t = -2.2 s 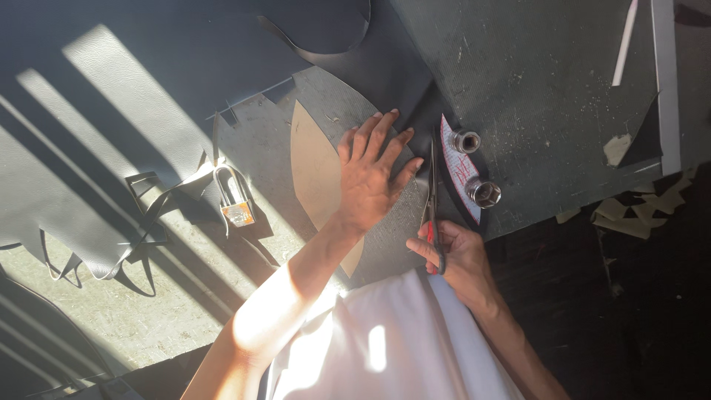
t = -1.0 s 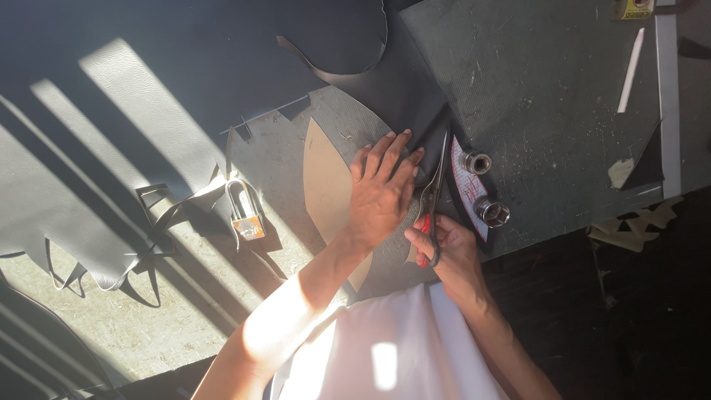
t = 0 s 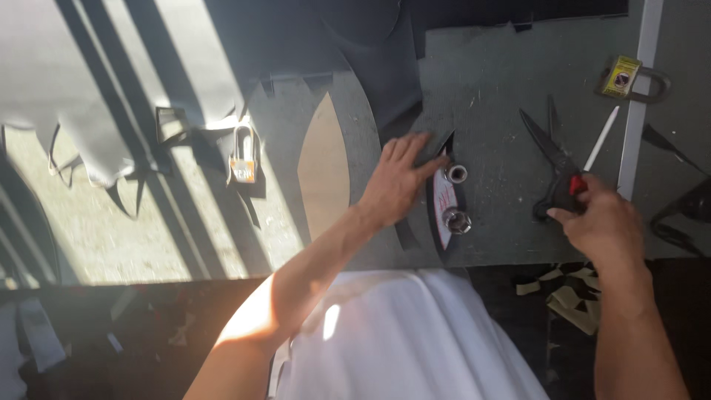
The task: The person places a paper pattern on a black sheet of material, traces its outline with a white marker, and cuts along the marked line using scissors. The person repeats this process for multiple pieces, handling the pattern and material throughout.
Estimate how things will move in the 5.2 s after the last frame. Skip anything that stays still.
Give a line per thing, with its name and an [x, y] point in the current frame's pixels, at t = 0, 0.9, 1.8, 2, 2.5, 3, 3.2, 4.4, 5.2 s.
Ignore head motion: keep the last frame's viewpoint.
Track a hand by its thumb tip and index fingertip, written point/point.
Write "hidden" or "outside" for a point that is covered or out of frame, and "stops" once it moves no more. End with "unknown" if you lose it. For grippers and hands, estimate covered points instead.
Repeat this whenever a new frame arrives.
red and black handled scissors: [562, 167] [567, 150] stops
narrow metal socket: [457, 174] [509, 50] [498, 37] stops
wide metal socket: [457, 221] [537, 54] [520, 54] stops
small paper pattern with red writing: [444, 202] [447, 189] [489, 176] [503, 187] [428, 175] [388, 189] [383, 197] stops
leaf-shaped black cut piece: [435, 206] [435, 206] [435, 206] [435, 206] [435, 206] [441, 155] [443, 168] [439, 176] [439, 176]
white marker pen: [602, 138] [602, 138] [633, 118] [605, 136] [534, 182] [487, 189] [484, 207] [478, 198] [474, 197]
left hand: [416, 177]/[445, 153] [440, 162]/[448, 124] [459, 224]/[451, 217] [462, 198]/[447, 192] [426, 187]/[392, 178] [473, 201]/[440, 161] [463, 221]/[438, 173] [465, 217]/[416, 184] [462, 217]/[419, 183]
right hand: [548, 213]/[581, 179] [516, 64]/[513, 43] [636, 126]/[617, 105] [608, 146]/[592, 122] [523, 177]/[515, 161] [475, 192]/[461, 175] [472, 209]/[459, 194] [466, 199]/[455, 182] [464, 197]/[451, 180]

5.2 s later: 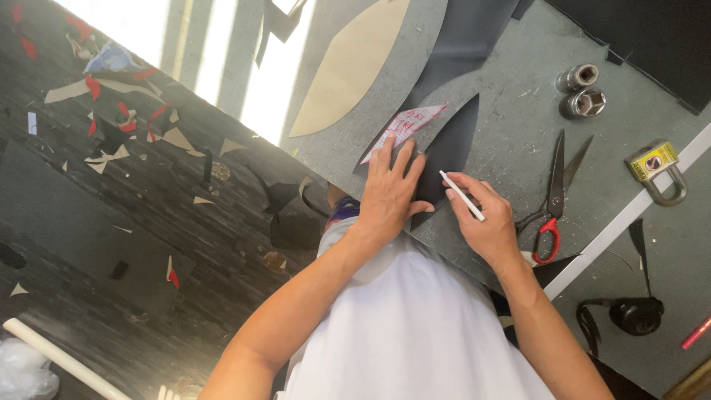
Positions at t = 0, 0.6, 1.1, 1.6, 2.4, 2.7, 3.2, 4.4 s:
small paper pattern with red writing: [405, 128] [405, 128] [405, 128] [405, 128] [405, 128] [405, 128] [405, 128] [440, 141]
leaf-shaped black cut piece: [447, 158] [453, 156] [454, 156] [450, 156] [449, 161] [448, 159] [451, 159] [486, 238]
white marker pen: [462, 196] [455, 209] [459, 208] [468, 185] [466, 181] [475, 178] [507, 179] [521, 261]
left hand: [431, 211]/[424, 155] [426, 223]/[438, 154] [425, 224]/[437, 152] [421, 222]/[434, 141] [420, 223]/[434, 139] [421, 221]/[433, 138] [420, 221]/[434, 140] [427, 134]/[427, 123]
right hand: [451, 192]/[451, 172] [445, 208]/[439, 190] [451, 204]/[445, 189] [460, 181]/[454, 168] [457, 176]/[454, 165] [468, 174]/[467, 164] [492, 164]/[492, 147] [495, 242]/[500, 236]

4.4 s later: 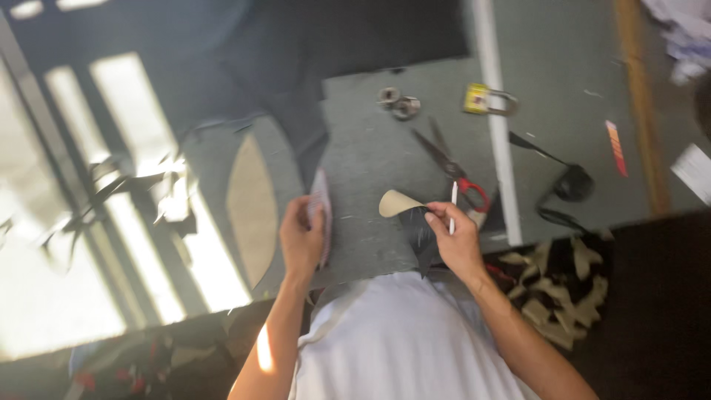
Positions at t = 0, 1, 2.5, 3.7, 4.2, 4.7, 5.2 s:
small paper pattern with red writing: [321, 211] [530, 136] outside hidden hidden hidden hidden
leaf-shaped black cut piece: [413, 222] [710, 123] outside stops
white marker pen: [453, 207] outside outside hidden hidden hidden hidden
left hand: [320, 206]/[314, 200] [518, 152]/[511, 133] outside outside outside outside [493, 127]/[483, 119]
right hand: [428, 213]/[427, 206] outside outside outside outside outside outside

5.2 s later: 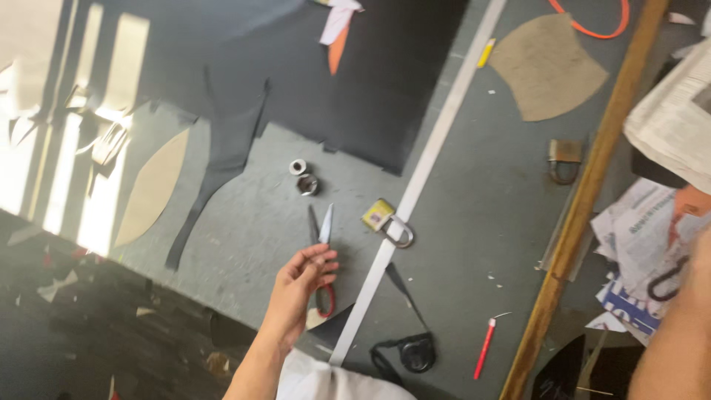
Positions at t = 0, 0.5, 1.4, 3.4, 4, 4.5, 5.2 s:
white marker pen: hidden [417, 178] outside outside outside [276, 128] [301, 211]
leaf-shaped paper pattern with red edge: hidden hidden hidden outside outside [243, 134] [267, 205]
left hand: [321, 259]/[329, 246] [218, 209]/[225, 196] [196, 184]/[195, 165] unknown
right hand: [682, 196]/[692, 187] [390, 184]/[389, 172] [318, 22]/outside outside outside [245, 155]/[248, 147] [282, 227]/[272, 224]

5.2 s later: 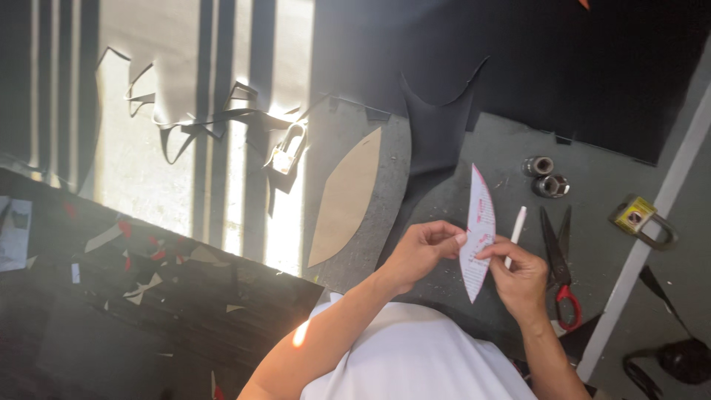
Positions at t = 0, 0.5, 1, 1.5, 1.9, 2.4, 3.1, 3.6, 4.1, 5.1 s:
white marker pen: [515, 236] [518, 221] [572, 200] [552, 213] [561, 213] [559, 212] [560, 215] [559, 210] [553, 211] [551, 210]
leaf-shaped paper pattern with red edge: [478, 233] [478, 219] [526, 177] [509, 184] [519, 180] [516, 181] [516, 183] [517, 176] [518, 178] [511, 177]
orange-tipped paper pattern: outside outside outside outside outside [485, 5] [485, 5] [498, 18] outside [437, 3]
left hand: [463, 238]/[467, 240] [460, 241]/[459, 233] [445, 143]/[466, 129] outside outside outside outside [487, 34]/outside outside outside
right hand: [487, 253]/[480, 251] [482, 235]/[481, 222] [521, 202]/[525, 192] [508, 213]/[510, 206] [517, 213]/[518, 206] [515, 213]/[516, 204] [515, 216]/[518, 206] [514, 211]/[517, 201] [511, 212]/[513, 203] [508, 209]/[511, 199]

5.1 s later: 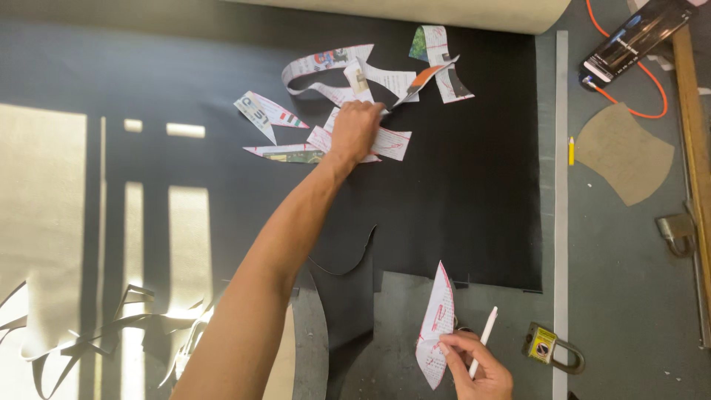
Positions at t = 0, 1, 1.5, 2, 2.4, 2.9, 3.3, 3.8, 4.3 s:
white marker pen: [483, 341] [479, 357] [470, 396] outside outside outside outside outside outside
leaf-shaped paper pattern with red edge: [435, 326] [433, 365] outside outside outside [357, 242] [328, 179] [330, 206] [330, 206]
pointed orange and black paper pattern: [417, 86] [297, 104] hidden hidden hidden hidden hidden hidden hidden
long curved white paper strip: [372, 78] [313, 135] [295, 215] stops
left hand: [378, 114]/[381, 98] [248, 162]/[232, 152] outside/[410, 396] [403, 395]/outside [406, 398]/[408, 396] [337, 210]/[341, 211] [292, 170]/[278, 158] outside/[312, 373] outside/[312, 375]
right hand: [445, 348]/[444, 337] [440, 367]/[439, 352] outside/[430, 393] outside outside outside outside outside outside

